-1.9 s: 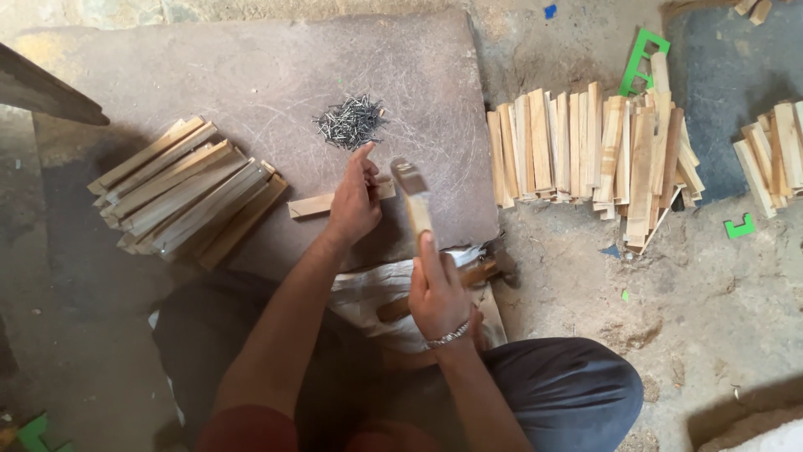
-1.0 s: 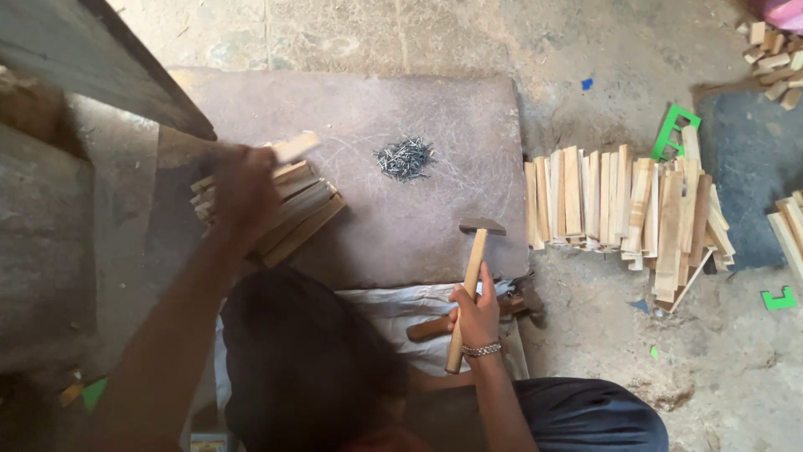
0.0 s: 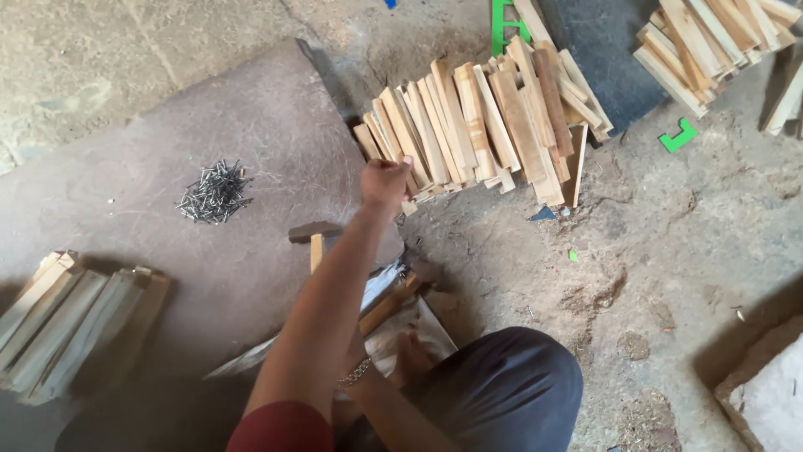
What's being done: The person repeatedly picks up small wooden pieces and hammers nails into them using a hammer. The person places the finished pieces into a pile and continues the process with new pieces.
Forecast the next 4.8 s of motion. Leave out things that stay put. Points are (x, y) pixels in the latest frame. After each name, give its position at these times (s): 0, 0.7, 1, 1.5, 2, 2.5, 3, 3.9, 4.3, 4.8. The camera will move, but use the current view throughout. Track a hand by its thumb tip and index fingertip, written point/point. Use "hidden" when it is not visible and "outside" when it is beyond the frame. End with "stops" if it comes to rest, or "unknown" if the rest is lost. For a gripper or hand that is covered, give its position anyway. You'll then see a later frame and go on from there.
wooden-handled hammer: (317, 255) (353, 288) (350, 289) (324, 271) (312, 277) (341, 293) (339, 292) (302, 273) (299, 273) (319, 269)
wooden slat: (391, 169) (219, 268) (201, 288) (193, 276) (193, 276) (200, 288) (210, 275) (208, 275) (211, 274) (224, 270)
small metal nail: hidden hidden hidden (187, 198) (178, 206) (273, 235) (275, 234) (279, 234) (277, 235) hidden
left hand: (407, 161)/(399, 171) (244, 264)/(246, 249) (228, 271)/(224, 259) (187, 199)/(189, 191) (185, 202)/(190, 195) (278, 233)/(279, 222) (279, 231)/(279, 223) (288, 237)/(253, 201) (288, 237)/(243, 199) (275, 239)/(249, 207)
right hand: (312, 317)/(324, 285) (337, 300)/(365, 268) (331, 302)/(362, 265) (315, 309)/(330, 262) (306, 314)/(319, 266) (325, 305)/(348, 269) (327, 297)/(343, 265) (309, 308)/(311, 262) (306, 307)/(307, 265) (319, 306)/(326, 263)

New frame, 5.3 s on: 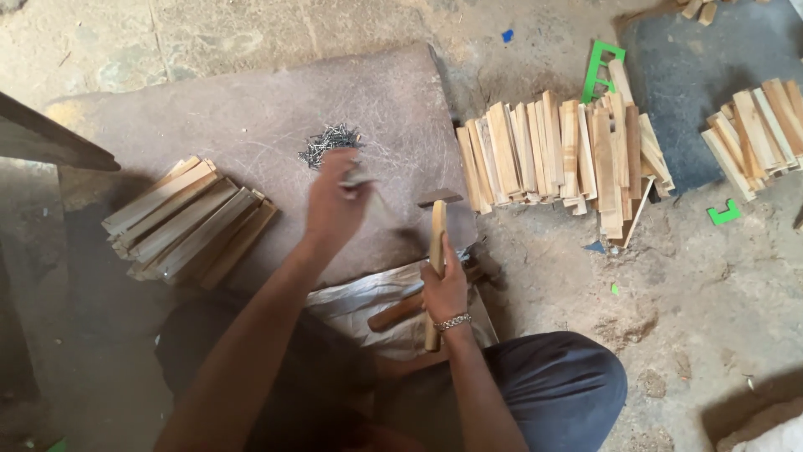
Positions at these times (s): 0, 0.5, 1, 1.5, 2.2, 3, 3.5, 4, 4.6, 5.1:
wooden-handled hammer: (437, 255) (430, 251) (426, 242) (414, 242) (418, 253) (418, 252) (417, 248) (403, 233) (404, 226) (421, 259)
wooden slat: (364, 191) (337, 217) stops
small metal nail: hidden hidden hidden (336, 165) (327, 159) (370, 198) (372, 202) (374, 204) hidden hidden
left hand: (370, 188)/(356, 170) (322, 201)/(318, 198) (348, 167)/(353, 166) (339, 164)/(342, 158) (331, 162)/(327, 159) (373, 199)/(375, 193) (372, 201)/(378, 194) (375, 206)/(362, 169) (362, 209)/(350, 168) (356, 212)/(359, 195)
right hand: (425, 266)/(446, 235) (417, 266)/(439, 234) (413, 262)/(431, 228) (404, 268)/(419, 231) (406, 270)/(425, 235) (405, 268)/(425, 233) (405, 265)/(423, 229) (402, 262)/(409, 223) (402, 262)/(409, 224) (411, 269)/(427, 234)

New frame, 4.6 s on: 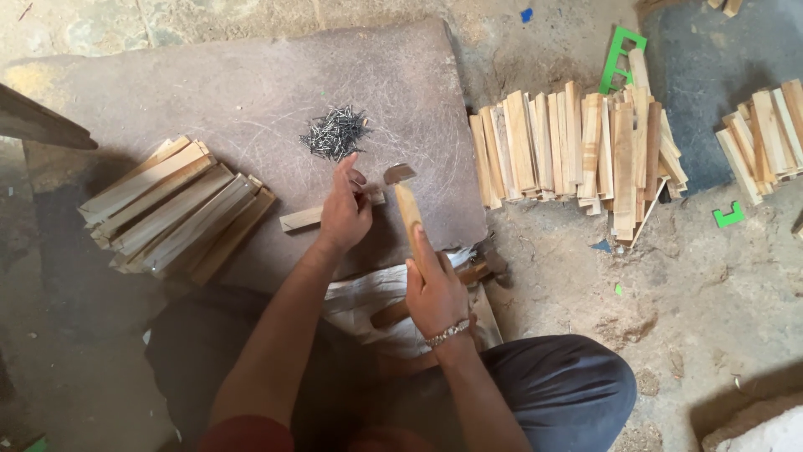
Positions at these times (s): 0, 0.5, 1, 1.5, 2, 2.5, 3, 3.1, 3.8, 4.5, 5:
wooden-handled hammer: (413, 226) (429, 260) (433, 265) (422, 264) (458, 235) (418, 247) (414, 251) (429, 254) (428, 249) (408, 240) (419, 251)
wooden slat: (331, 211) (336, 210) (179, 172) (102, 140) stops
wooden slat: hidden hidden hidden hidden hidden (519, 148) (515, 138) (481, 145) (340, 206) (332, 201) (332, 201)
small metal nail: hidden hidden hidden hidden hidden hidden hidden hidden hidden (295, 140) (341, 162)
left hand: (365, 201)/(353, 156) (358, 204)/(362, 186) (183, 186)/(183, 179) (319, 177)/(315, 156) (589, 183)/(553, 180) (530, 177)/(517, 180) (505, 174)/(502, 175) (451, 173)/(445, 167) (309, 190)/(304, 173) (315, 142)/(309, 141) (345, 163)/(346, 159)
right hand: (409, 264)/(419, 224) (417, 270)/(437, 234) (418, 276)/(440, 241) (412, 270)/(433, 242) (382, 270)/(393, 238) (361, 277)/(369, 245) (412, 259)/(424, 234) (421, 259)/(437, 236) (410, 261)/(438, 226) (396, 266)/(416, 228) (405, 262)/(428, 230)

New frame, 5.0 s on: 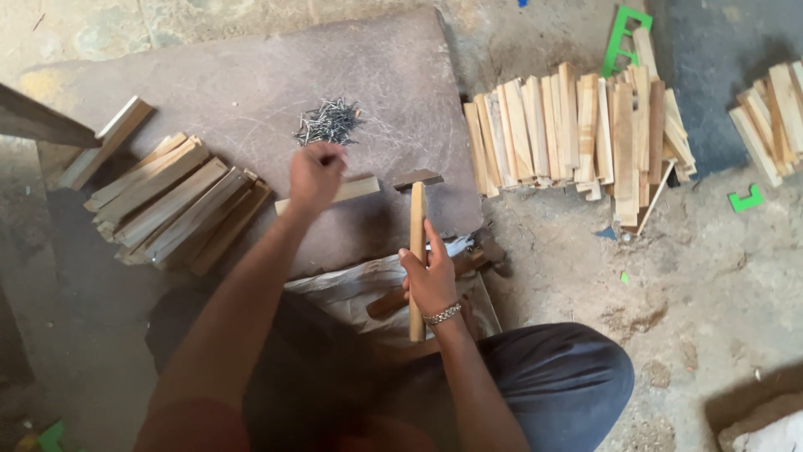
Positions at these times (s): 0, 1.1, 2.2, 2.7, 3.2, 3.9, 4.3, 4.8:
wooden-handled hammer: (417, 244) (420, 245) (412, 211) (412, 219) (431, 235) (433, 231) (430, 226) (410, 227)
small metal nail: (339, 158) (368, 179) (372, 182) hidden hidden hidden hidden hidden
left hand: (343, 159)/(344, 155) (372, 180)/(376, 176) (373, 186)/(355, 140) (367, 189)/(363, 152) (336, 168)/(332, 153) (354, 209)/(347, 193) (347, 144)/(351, 143) (341, 132)/(346, 133)
right hand: (402, 255)/(426, 222) (415, 261)/(415, 254) (407, 260)/(426, 222) (404, 263)/(424, 229) (416, 260)/(443, 230) (418, 250)/(446, 224) (415, 252)/(443, 222) (400, 263)/(420, 225)

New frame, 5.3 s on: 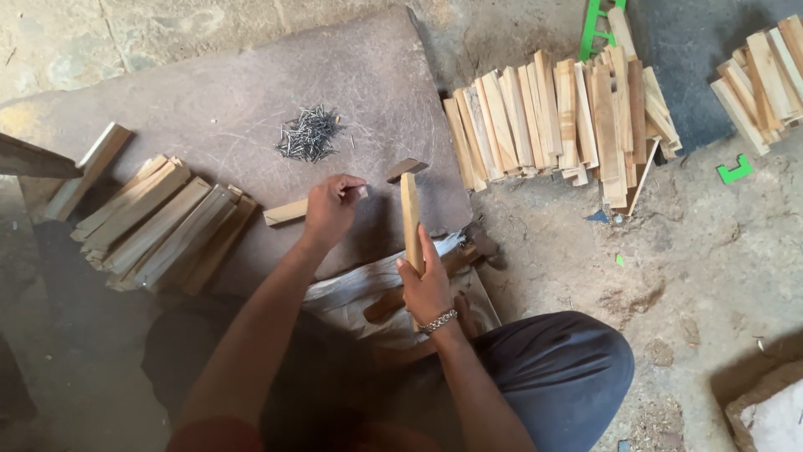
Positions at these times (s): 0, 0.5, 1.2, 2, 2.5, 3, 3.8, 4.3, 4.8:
wooden-handled hammer: (412, 232) (415, 235) (387, 227) (394, 217) (418, 242) (416, 246) (407, 219) (427, 239) (430, 238)
wooden slat: (316, 206) (317, 207) (315, 206) (319, 206) (327, 201) (122, 181) (105, 186) (94, 189) (94, 189)
wooden slat: hidden hidden hidden hidden hidden hidden (523, 122) (376, 162) (333, 204)
left hand: (356, 190)/(360, 184) (357, 185)/(362, 180) (360, 193)/(344, 150) (351, 194)/(329, 148) (342, 204)/(341, 181) (124, 204)/(116, 174) (537, 157)/(525, 169) (360, 197)/(353, 190) (300, 216)/(300, 208)
right hand: (400, 260)/(423, 223) (401, 261)/(424, 225) (390, 270)/(401, 228) (391, 270)/(405, 235) (409, 263)/(432, 224) (404, 271)/(427, 237) (398, 263)/(408, 236) (415, 256)/(433, 232) (414, 256)/(440, 229)

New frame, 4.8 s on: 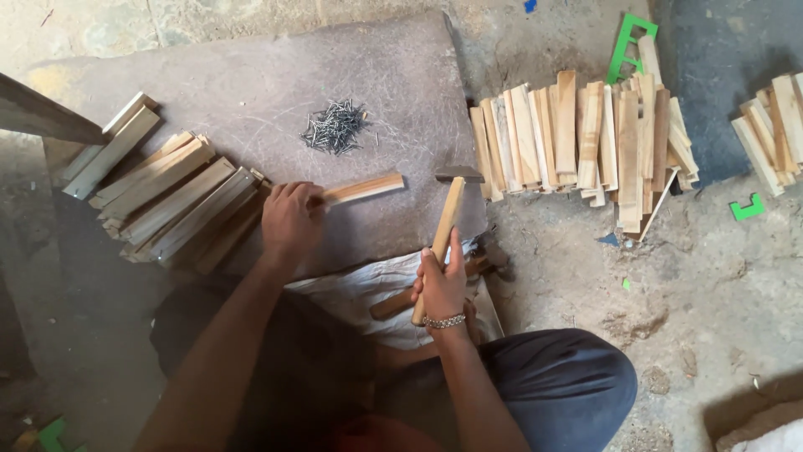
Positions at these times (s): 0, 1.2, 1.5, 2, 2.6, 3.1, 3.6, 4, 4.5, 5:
wooden-handled hammer: (442, 236) (420, 223) (408, 229) (422, 241) (424, 236) (424, 236) (415, 211) (410, 205) (420, 205) (431, 231)
wooden slat: (349, 192) (334, 194) (334, 194) (334, 194) (332, 196) (333, 197) (332, 194) (332, 195) (337, 193) (330, 197)
small metal nail: hidden (310, 128) (322, 139) (363, 200) (372, 175) (375, 175) (377, 178) (376, 178) hidden hidden
left hand: (315, 200)/(315, 193) (312, 133)/(314, 128) (324, 137)/(322, 138) (367, 197)/(373, 192) (371, 175)/(377, 168) (373, 176)/(380, 170) (376, 182)/(361, 139) (377, 184)/(358, 139) (367, 188)/(356, 140) (370, 189)/(373, 170)
right hand: (425, 252)/(452, 229) (403, 260)/(427, 225) (395, 261)/(417, 223) (405, 264)/(431, 229) (409, 262)/(433, 227) (408, 261)/(433, 228) (406, 262)/(425, 224) (403, 259)/(421, 221) (409, 258)/(429, 224) (418, 264)/(440, 227)

